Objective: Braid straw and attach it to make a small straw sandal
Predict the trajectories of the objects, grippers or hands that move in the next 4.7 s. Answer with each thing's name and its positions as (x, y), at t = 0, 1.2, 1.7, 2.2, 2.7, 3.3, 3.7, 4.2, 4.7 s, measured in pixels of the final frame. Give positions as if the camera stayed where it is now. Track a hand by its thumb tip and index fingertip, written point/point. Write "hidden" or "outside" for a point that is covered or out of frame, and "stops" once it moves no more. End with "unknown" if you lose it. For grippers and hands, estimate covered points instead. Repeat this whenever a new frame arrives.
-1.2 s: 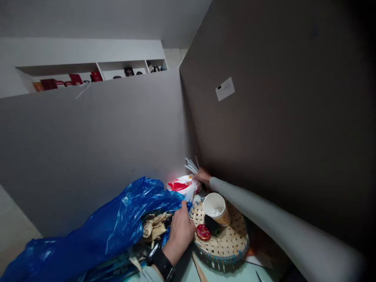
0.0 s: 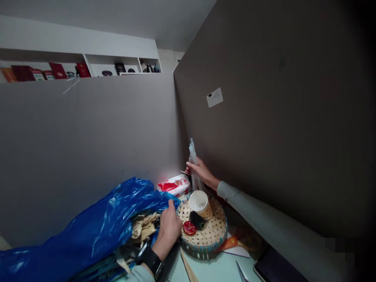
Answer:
bundle of translucent glue sticks: (194, 163) (191, 171) (193, 179) (192, 180) (191, 178) (197, 185) (188, 187) (191, 192) (203, 204)
patterned paper cup: (200, 204) (200, 204) (200, 204) (200, 204) (207, 208) (190, 204) (185, 199) (187, 202) (187, 204)
right hand: (185, 162)/(183, 160) (186, 174)/(184, 174) (184, 173)/(183, 171) (183, 177)/(182, 175) (183, 174)/(182, 172) (182, 176)/(181, 175) (181, 186)/(180, 182) (184, 189)/(184, 184) (192, 181)/(192, 177)

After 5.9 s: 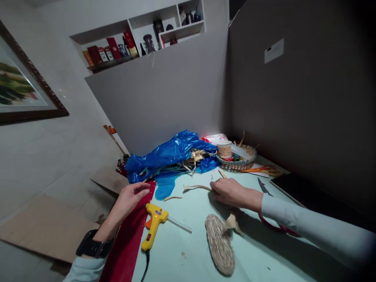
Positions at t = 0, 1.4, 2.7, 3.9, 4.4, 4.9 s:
braided straw strand: (207, 188) (200, 215) (211, 211) (222, 200) (220, 205) (210, 203)
pink binder clip: hidden (232, 202) (224, 208) (229, 187) stops
left hand: (151, 188)/(151, 185) (183, 229)/(186, 237) (218, 210)/(218, 225) (212, 200)/(210, 211) (207, 199)/(203, 213) (188, 198)/(186, 221)
right hand: (213, 196)/(214, 191) (218, 212)/(220, 204) (226, 213)/(221, 212) (234, 207)/(238, 219) (236, 210)/(237, 223) (236, 207)/(244, 218)

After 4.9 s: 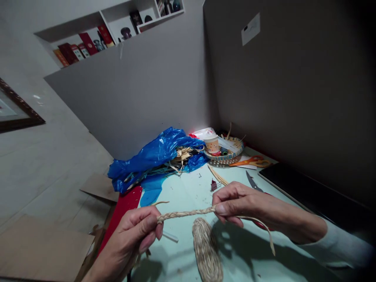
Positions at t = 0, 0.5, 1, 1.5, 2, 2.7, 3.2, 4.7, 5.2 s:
braided straw strand: (185, 213) (168, 196) (173, 184) (175, 178) (185, 193) (188, 195) (193, 197) (191, 202) (190, 201)
left hand: (161, 209)/(160, 237) (157, 201)/(165, 198) (168, 193)/(177, 189) (182, 187)/(185, 186) (199, 211)/(198, 208) (204, 229)/(197, 221) (207, 232)/(199, 221) (203, 225)/(205, 231) (198, 224)/(200, 221)
right hand: (216, 214)/(226, 226) (203, 230)/(209, 246) (202, 222)/(213, 243) (205, 211)/(199, 213) (200, 219)/(205, 229) (199, 225)/(201, 233) (202, 229)/(207, 238) (206, 236)/(208, 245) (204, 244)/(203, 254)

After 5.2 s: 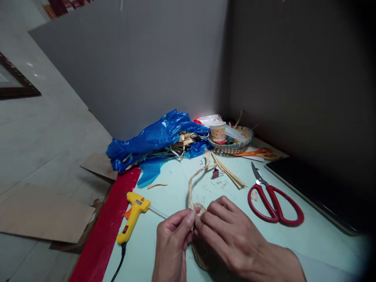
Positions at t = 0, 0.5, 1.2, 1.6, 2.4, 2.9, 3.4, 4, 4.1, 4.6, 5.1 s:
braided straw strand: (190, 186) (198, 187) (196, 186) (195, 187) (199, 186) (197, 188) (195, 188) (199, 187) (197, 188) (203, 188) (210, 181)
left hand: (197, 210)/(199, 206) (200, 214)/(189, 203) (203, 215)/(201, 217) (202, 215)/(198, 218) (199, 223)/(207, 221) (200, 213)/(201, 210) (200, 216)/(199, 224) (202, 215)/(200, 222) (202, 215)/(201, 224) (207, 223)/(205, 222) (213, 225)/(209, 239)
right hand: (203, 230)/(200, 238) (195, 213)/(194, 218) (196, 214)/(199, 215) (195, 215)/(198, 215) (199, 211)/(204, 216) (199, 210)/(201, 213) (205, 216)/(204, 220) (203, 231)/(201, 239) (203, 233)/(202, 239) (198, 212)/(208, 231) (199, 206)/(207, 221)

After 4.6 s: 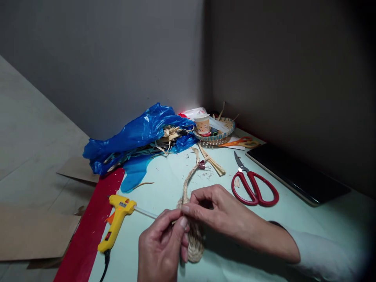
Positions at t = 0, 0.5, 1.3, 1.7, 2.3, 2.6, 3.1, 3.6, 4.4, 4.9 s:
braided straw strand: (186, 183) (194, 174) (188, 175) (174, 172) (173, 179) (166, 178) (170, 180) (172, 182) (172, 185) (170, 193)
oval woven straw sole: (193, 233) (193, 233) (193, 233) (193, 233) (193, 233) (188, 225) (176, 221) (187, 234) (189, 246) (193, 252)
left hand: (191, 217)/(189, 217) (197, 218)/(195, 232) (185, 213)/(188, 225) (175, 208)/(172, 230) (168, 203)/(162, 219) (156, 202)/(159, 219) (164, 204)/(167, 221) (173, 214)/(181, 236) (183, 220)/(191, 231) (189, 226)/(178, 213)
right hand: (182, 207)/(193, 225) (182, 201)/(191, 215) (179, 191)/(185, 203) (163, 180)/(170, 196) (189, 207)/(185, 202) (186, 206)/(190, 198) (183, 200)/(184, 192) (171, 208)/(169, 207) (177, 216)/(185, 217) (186, 221)/(192, 224)

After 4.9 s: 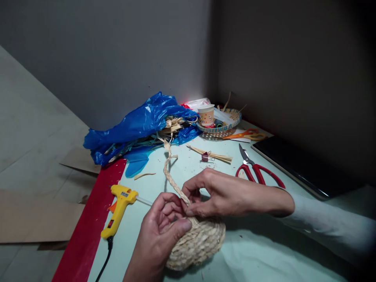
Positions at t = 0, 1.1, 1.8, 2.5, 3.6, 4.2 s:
braided straw strand: (173, 183) (166, 183) (156, 181) (157, 176) (167, 173) (166, 171)
oval woven straw sole: (197, 241) (185, 235) (179, 226) (191, 203) (189, 213) (189, 213)
left hand: (192, 216)/(181, 204) (184, 211)/(169, 214) (180, 205)/(178, 204) (172, 193)/(170, 196) (183, 203)/(174, 192) (186, 204)/(168, 182)
right hand: (189, 211)/(195, 214) (175, 216)/(174, 214) (176, 208)/(181, 202) (185, 187)/(191, 188) (178, 202)/(183, 206) (183, 207)/(184, 213)

